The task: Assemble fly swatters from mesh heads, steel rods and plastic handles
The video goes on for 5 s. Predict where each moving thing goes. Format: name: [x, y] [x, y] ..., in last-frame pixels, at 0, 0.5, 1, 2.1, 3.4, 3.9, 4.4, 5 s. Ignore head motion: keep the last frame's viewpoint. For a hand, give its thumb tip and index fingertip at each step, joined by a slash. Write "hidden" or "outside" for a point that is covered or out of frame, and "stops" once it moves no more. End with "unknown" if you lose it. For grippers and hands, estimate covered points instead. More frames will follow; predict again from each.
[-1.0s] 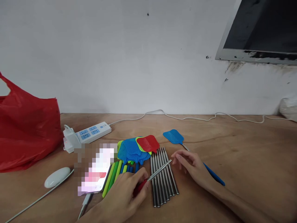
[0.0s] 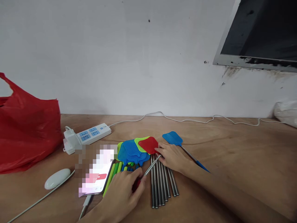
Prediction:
steel rod with red handle: [142, 178] [142, 178] [143, 182] [144, 184] [145, 184] [145, 180] [147, 180] [151, 181]
red mesh head: [149, 145] [162, 132] [167, 142] [177, 146] [177, 150] [179, 150] [180, 151] [188, 147]
left hand: [145, 176]/[138, 189] [144, 176]/[138, 188] [146, 180]/[139, 193] [147, 182]/[140, 194] [148, 183]/[143, 193] [149, 181]/[143, 191] [150, 181]/[146, 192] [154, 182]/[149, 197]
right hand: [158, 155]/[154, 154] [172, 140]/[169, 144] [173, 153]/[174, 154] [170, 159]/[169, 154] [168, 164]/[167, 164] [170, 156]/[169, 158] [169, 159]/[166, 163] [171, 157]/[173, 159]

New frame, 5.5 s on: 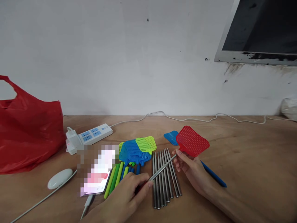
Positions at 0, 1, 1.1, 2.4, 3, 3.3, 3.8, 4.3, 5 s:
steel rod with red handle: [149, 181] [150, 182] [153, 176] [192, 171] [190, 171] [190, 171] [189, 171] [188, 169] [189, 173]
red mesh head: [192, 142] [186, 150] [189, 147] [171, 133] [169, 143] [169, 143] [169, 143] [174, 140] [173, 141]
assembled blue fly swatter: [199, 160] [199, 160] [199, 160] [199, 160] [199, 160] [197, 162] [197, 168] stops
left hand: [153, 181]/[148, 196] [154, 184]/[148, 196] [153, 181]/[149, 191] [151, 179]/[149, 190] [151, 180]/[150, 190] [151, 180]/[149, 191] [150, 181]/[149, 192] [150, 182]/[149, 192] [135, 161]/[133, 166]
right hand: [179, 149]/[174, 152] [175, 154]/[171, 162] [178, 150]/[174, 157] [177, 145]/[179, 156] [184, 150]/[183, 151] [188, 151]/[186, 151] [182, 154]/[185, 157] [183, 154]/[186, 158] [175, 158]/[175, 158]

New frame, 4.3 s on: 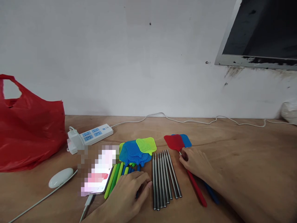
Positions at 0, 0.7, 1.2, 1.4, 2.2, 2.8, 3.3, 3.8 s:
blue plastic handle: hidden [137, 184] [138, 186] [140, 188] [143, 185] [143, 180] [144, 178] [142, 181]
steel rod: [175, 174] [175, 174] [175, 174] [176, 173] [175, 156] [171, 158] [170, 161] [169, 165]
left hand: [150, 183]/[148, 193] [135, 161]/[133, 167] [142, 178]/[135, 184] [143, 184]/[137, 189] [144, 186]/[144, 189] [146, 182]/[149, 181] [147, 178]/[148, 180] [148, 180]/[149, 183]
right hand: [183, 155]/[186, 160] [175, 159]/[174, 159] [174, 165]/[178, 168] [175, 165]/[179, 168] [178, 151]/[176, 154] [174, 154]/[170, 156] [176, 154]/[172, 158] [174, 160]/[174, 163]

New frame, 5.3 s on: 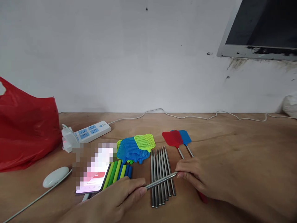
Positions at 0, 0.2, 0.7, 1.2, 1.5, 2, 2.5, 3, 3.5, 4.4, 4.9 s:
blue plastic handle: [132, 193] [132, 193] [131, 187] [131, 183] [138, 187] [192, 192] [208, 195] [210, 198] [210, 200] stops
steel rod: [162, 181] [163, 181] [163, 171] [164, 170] [166, 175] [186, 154] [188, 159] [185, 160] [183, 164] [174, 179] [175, 177]
blue mesh head: [129, 149] [129, 149] [129, 149] [129, 149] [129, 149] [130, 148] [131, 152] [135, 156] [135, 156] [143, 155] [142, 153]
left hand: [146, 189]/[145, 201] [147, 191]/[144, 202] [147, 184]/[143, 191] [143, 180]/[142, 187] [150, 184]/[149, 192] [142, 162]/[141, 151] [142, 167]/[138, 151] [143, 170]/[133, 150] [139, 165]/[130, 149] [145, 171]/[138, 151] [132, 155]/[131, 143]
right hand: [178, 171]/[184, 183] [179, 175]/[178, 181] [177, 164]/[177, 169] [180, 161]/[186, 172] [174, 169]/[181, 182] [183, 138]/[182, 146] [181, 142]/[180, 151] [178, 148]/[176, 154] [175, 151]/[169, 156] [168, 175]/[167, 176] [167, 172]/[167, 173]

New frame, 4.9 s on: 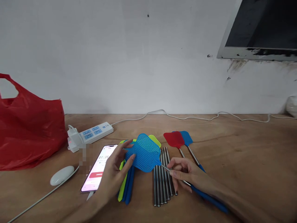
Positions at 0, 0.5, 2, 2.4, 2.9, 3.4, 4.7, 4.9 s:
blue plastic handle: [209, 199] [210, 203] [207, 197] [192, 189] [195, 186] stops
steel rod: [177, 176] [178, 180] [187, 162] [183, 156] [182, 155] [179, 159] hidden hidden
blue mesh head: [144, 153] [145, 158] [170, 134] [176, 129] [173, 133] [167, 140] stops
left hand: [135, 155]/[134, 143] [140, 158]/[142, 148] [142, 167]/[148, 163] [141, 168]/[146, 168] [142, 169]/[146, 170] [141, 169]/[146, 164] [130, 170]/[125, 176] [129, 172]/[125, 178]
right hand: [168, 171]/[169, 173] [169, 174]/[169, 176] [181, 146]/[180, 152] [179, 148]/[178, 145] [177, 149]/[181, 145] [175, 158]/[172, 157] [176, 170]/[171, 165] [174, 170]/[172, 167]

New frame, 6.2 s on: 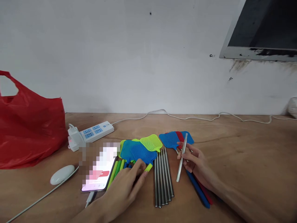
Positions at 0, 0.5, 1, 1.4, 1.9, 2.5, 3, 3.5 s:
lime green plastic handle: [141, 178] [143, 178] [144, 183] [144, 184] [137, 179] [134, 179] stops
steel rod: [182, 157] [173, 155] [172, 163] [169, 166] [165, 164] [165, 181] [164, 185] [163, 186]
lime green mesh head: [151, 143] [151, 143] [151, 143] [151, 143] [151, 143] [150, 144] [149, 144] [162, 128]
left hand: [147, 172]/[145, 178] [150, 176]/[149, 178] [151, 182]/[149, 185] [150, 183]/[150, 185] [147, 179]/[147, 180] [148, 183]/[142, 185] stops
right hand: [181, 151]/[179, 146] [184, 145]/[179, 148] [178, 157]/[174, 161] [180, 152]/[170, 159] [166, 151]/[164, 150] [158, 153]/[157, 149] [159, 153]/[158, 152] [171, 135]/[169, 140]

